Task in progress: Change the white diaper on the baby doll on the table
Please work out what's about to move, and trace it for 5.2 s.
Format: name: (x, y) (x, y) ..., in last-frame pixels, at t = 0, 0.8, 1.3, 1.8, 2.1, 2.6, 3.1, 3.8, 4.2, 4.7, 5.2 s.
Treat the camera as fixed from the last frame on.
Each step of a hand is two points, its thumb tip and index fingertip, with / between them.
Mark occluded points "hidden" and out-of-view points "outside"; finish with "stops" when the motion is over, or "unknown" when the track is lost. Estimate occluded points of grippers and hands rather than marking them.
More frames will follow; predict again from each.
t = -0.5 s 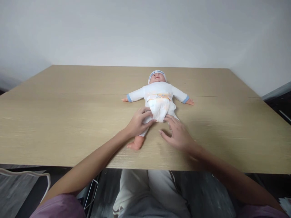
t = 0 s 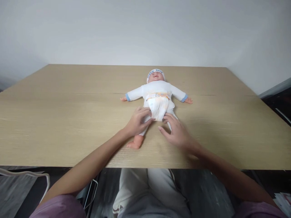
white diaper: (158, 106) (158, 107) (157, 107) (156, 109) (157, 109) (157, 109) (157, 109) (158, 113) (157, 114) (156, 113) (157, 109)
left hand: (155, 119)/(151, 120) (154, 118)/(149, 112) (155, 116)/(152, 116) (154, 115)/(153, 114) (153, 114)/(152, 114) (152, 113)/(151, 113) (148, 109)/(142, 103) (171, 105)/(168, 96) (169, 105)/(167, 95) (169, 105)/(167, 94) (140, 96)/(136, 89)
right hand: (160, 127)/(160, 121) (166, 120)/(168, 116) (164, 120)/(164, 117) (163, 121)/(165, 116) (166, 117)/(168, 116) (166, 117)/(168, 118) (170, 103)/(176, 105) (175, 93)/(179, 100) (162, 97)/(166, 100) (167, 112)/(162, 100) (173, 96)/(174, 86)

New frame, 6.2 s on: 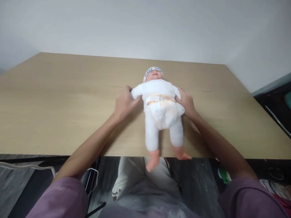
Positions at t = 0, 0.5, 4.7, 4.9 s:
baby doll in white outfit: (160, 101) outside hidden hidden
white diaper: (165, 113) outside (174, 204) (174, 204)
left hand: (141, 97)/(133, 93) outside unknown
right hand: (174, 94)/(173, 89) (177, 186)/(165, 168) unknown

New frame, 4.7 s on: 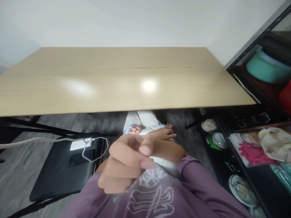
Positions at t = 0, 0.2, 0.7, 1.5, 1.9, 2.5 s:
baby doll in white outfit: hidden hidden (150, 135) (152, 148) stops
white diaper: (165, 162) (165, 162) (165, 162) (167, 153) (167, 154) (165, 152)

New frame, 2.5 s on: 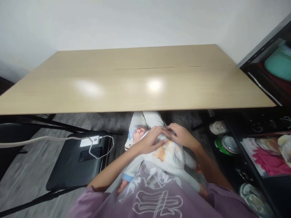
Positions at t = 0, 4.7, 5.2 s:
baby doll in white outfit: (157, 150) (161, 144) (159, 146)
left hand: (167, 141)/(169, 138) (189, 154)/(185, 141) (190, 159)/(186, 145)

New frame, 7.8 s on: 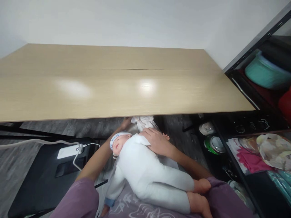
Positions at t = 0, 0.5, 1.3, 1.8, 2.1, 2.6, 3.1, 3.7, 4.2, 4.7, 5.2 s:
baby doll in white outfit: (143, 171) (140, 174) (154, 137) (147, 111) (143, 101) (140, 80) (139, 65) (139, 64) stops
right hand: (144, 142)/(139, 138) (147, 142)/(143, 134) (177, 121)/(178, 118) (173, 106)/(177, 103) (170, 98)/(172, 96) (161, 80)/(165, 81) (157, 68)/(163, 68) (158, 67)/(162, 66) (158, 68)/(161, 65) (162, 71)/(163, 65) (163, 74)/(165, 67)

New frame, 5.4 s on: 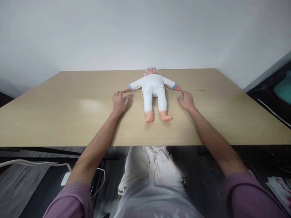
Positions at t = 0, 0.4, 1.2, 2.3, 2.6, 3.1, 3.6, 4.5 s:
white diaper: (161, 165) (162, 166) (163, 168) (160, 143) (160, 142) (160, 144) (159, 146) (161, 129)
left hand: (129, 97)/(127, 92) (148, 166)/(150, 164) unknown
right hand: (178, 97)/(180, 91) (183, 151)/(180, 145) (171, 167)/(170, 161) (176, 152)/(177, 146) (153, 138)/(152, 126) (153, 138)/(149, 126) (153, 138)/(149, 125) (150, 109)/(147, 102)

